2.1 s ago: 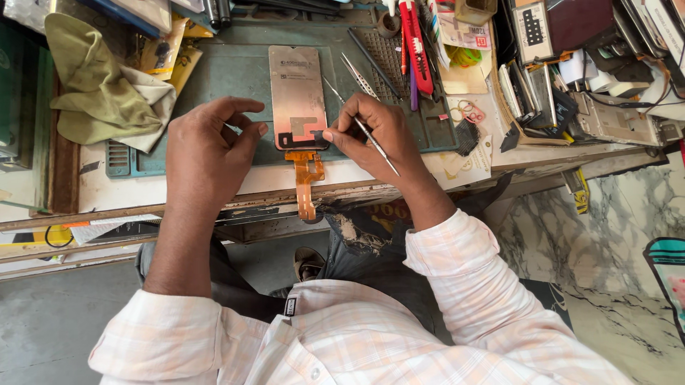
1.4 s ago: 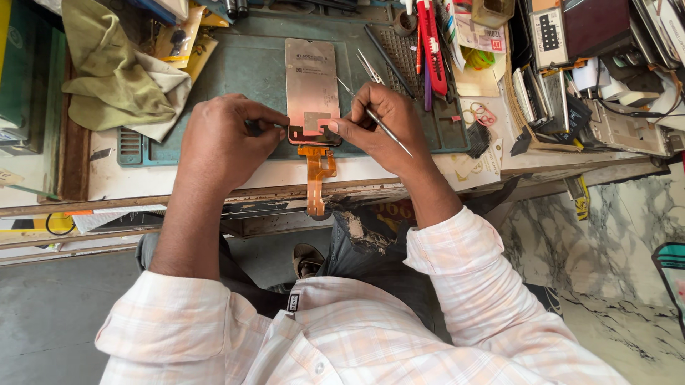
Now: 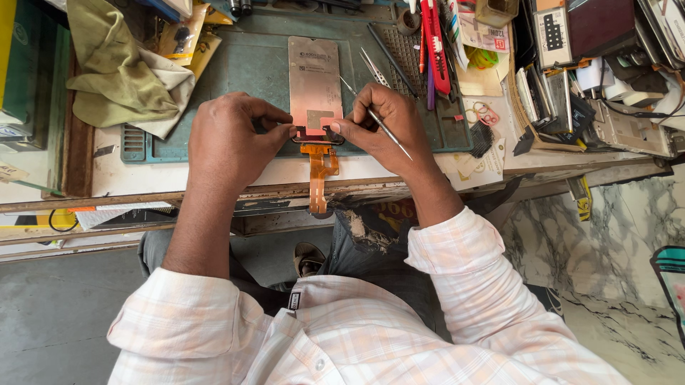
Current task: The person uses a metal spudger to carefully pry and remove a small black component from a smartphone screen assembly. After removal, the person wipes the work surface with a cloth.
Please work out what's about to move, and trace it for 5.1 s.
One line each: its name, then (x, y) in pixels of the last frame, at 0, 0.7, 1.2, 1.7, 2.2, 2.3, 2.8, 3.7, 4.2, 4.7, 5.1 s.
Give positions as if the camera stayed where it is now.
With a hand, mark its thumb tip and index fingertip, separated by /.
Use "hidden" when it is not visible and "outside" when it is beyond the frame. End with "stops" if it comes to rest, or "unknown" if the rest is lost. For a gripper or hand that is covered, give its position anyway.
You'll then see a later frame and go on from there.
left hand: (289, 132)/(282, 119) (290, 134)/(283, 121) (290, 135)/(283, 122) (291, 134)/(282, 122) (296, 125)/(282, 121) (302, 128)/(282, 125) (305, 141)/(282, 128) (307, 141)/(280, 125) (306, 138)/(279, 126) (285, 128)/(284, 112) (294, 141)/(292, 121)
right hand: (336, 124)/(358, 122) (335, 128)/(359, 125) (335, 129)/(357, 122) (334, 131)/(356, 124) (334, 134)/(354, 122) (335, 134)/(355, 122) (336, 130)/(356, 120) (346, 128)/(352, 125) (355, 120)/(359, 118) (336, 138)/(346, 124) (341, 130)/(347, 125)

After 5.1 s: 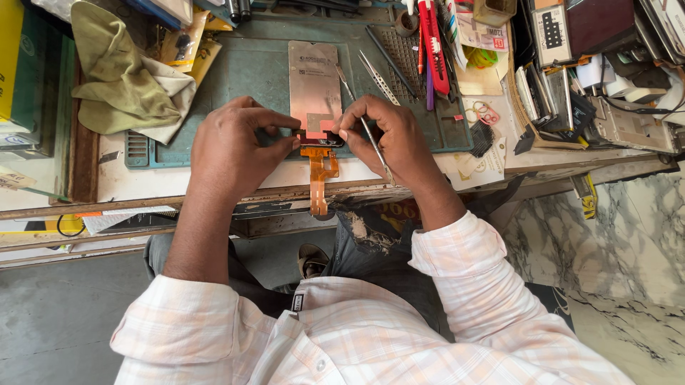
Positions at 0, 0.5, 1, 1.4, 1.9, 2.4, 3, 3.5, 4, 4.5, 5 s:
thin metal spudger: (364, 123) (365, 124) (364, 124) (373, 126) (368, 129) (368, 140) (368, 132) (364, 134) (365, 140) stops
small black strip component: (319, 139) (320, 139) (318, 137) (324, 134) (322, 140) (332, 145) stops
left hand: (294, 144)/(292, 125) (294, 141)/(292, 131) (296, 138)/(291, 126) (296, 140)/(297, 127) (299, 142)/(299, 120) (323, 146)/(326, 117) (332, 154)/(327, 134) (331, 151)/(327, 135) (327, 145)/(321, 109) (331, 150)/(323, 102) (337, 161)/(328, 136)
right hand: (340, 133)/(346, 127) (342, 131)/(345, 124) (336, 140)/(345, 128) (341, 136)/(350, 124) (340, 142)/(353, 134) (341, 151)/(361, 143) (341, 144)/(355, 134) (339, 150)/(342, 133) (338, 149)/(338, 133) (337, 148)/(338, 134) (337, 150)/(343, 138)

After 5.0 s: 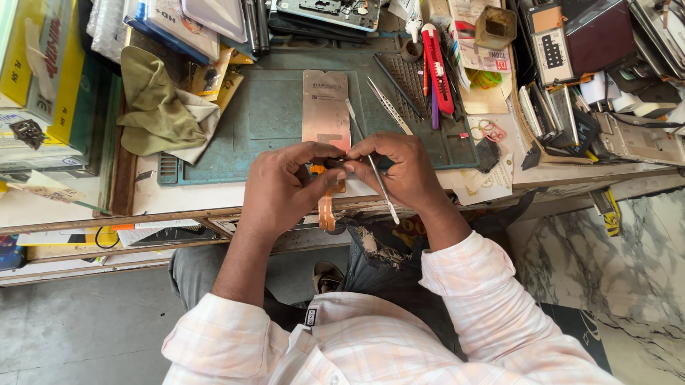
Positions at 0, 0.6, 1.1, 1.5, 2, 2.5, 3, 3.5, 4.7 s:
thin metal spudger: (372, 161) (379, 156) (377, 158) (378, 158) (377, 158) (378, 159) (378, 159) (374, 139) (376, 144)
left hand: (345, 178)/(337, 155) (334, 162)/(333, 153) (335, 162)/(332, 153) (335, 160)/(333, 152) (333, 162)/(333, 152) (334, 160)/(332, 152) (338, 163)/(330, 158) (334, 154)/(329, 156) (319, 173)/(334, 141)
right hand: (345, 168)/(351, 156) (356, 154)/(352, 157) (353, 161)/(350, 154) (354, 160)/(350, 153) (353, 159)/(350, 153) (352, 162)/(350, 153) (351, 160)/(352, 161) (347, 160)/(347, 142) (355, 157)/(355, 151)

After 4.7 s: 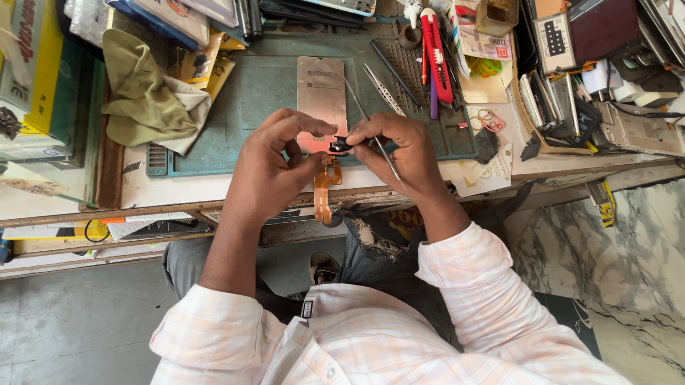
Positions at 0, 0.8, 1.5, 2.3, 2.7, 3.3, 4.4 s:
left hand: (315, 164)/(330, 131) (332, 152)/(326, 142) (330, 150)/(326, 139) (332, 151)/(326, 143) (333, 152)/(327, 142) (333, 153)/(328, 143) (325, 153)/(323, 149)

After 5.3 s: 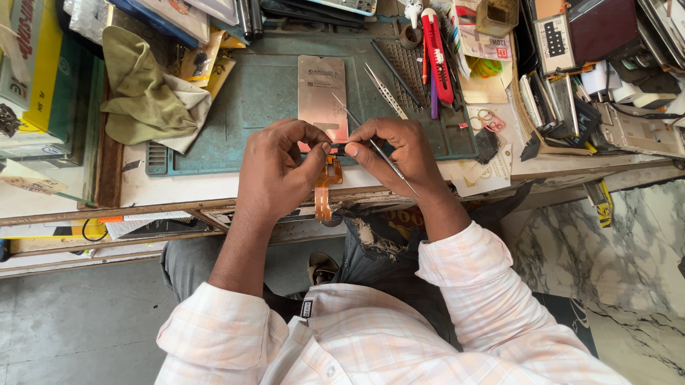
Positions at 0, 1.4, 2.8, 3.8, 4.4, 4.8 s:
left hand: (320, 149)/(321, 144) (332, 142)/(327, 145) (325, 140)/(319, 139) (341, 159)/(324, 158) (336, 158)/(327, 154) (332, 156)/(324, 151)
right hand: (347, 148)/(351, 146) (348, 147)/(352, 149) (353, 142)/(357, 140) (341, 166)/(347, 154) (343, 161)/(351, 152) (345, 161)/(352, 152)

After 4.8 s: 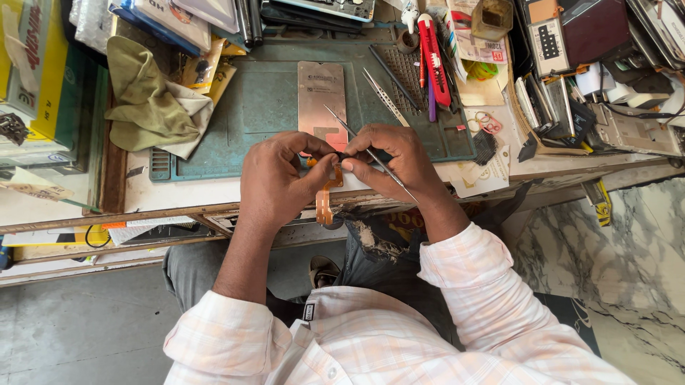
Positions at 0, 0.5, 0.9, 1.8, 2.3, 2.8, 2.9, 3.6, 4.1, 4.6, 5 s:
thin metal spudger: (370, 153) (370, 154) (372, 152) (372, 154) (370, 155) (369, 155) (369, 154) (376, 148) (378, 149) (395, 131) (396, 132)
left hand: (333, 159)/(325, 155) (337, 162)/(331, 158) (343, 167)/(332, 163) (337, 164)/(331, 156) (339, 166)/(329, 162) (337, 155)/(328, 166) (341, 158)/(330, 171) (331, 220)/(336, 219) (9, 70)/outside (227, 93)/(206, 71) (300, 143)/(296, 119)
right hand: (346, 165)/(352, 156) (340, 174)/(351, 157) (341, 166)/(350, 154) (348, 162)/(349, 153) (345, 163)/(348, 151) (338, 171)/(344, 157) (338, 168)/(344, 155) (350, 149)/(348, 141) (351, 147)/(349, 140) (375, 123)/(375, 109) (370, 129)/(365, 118)

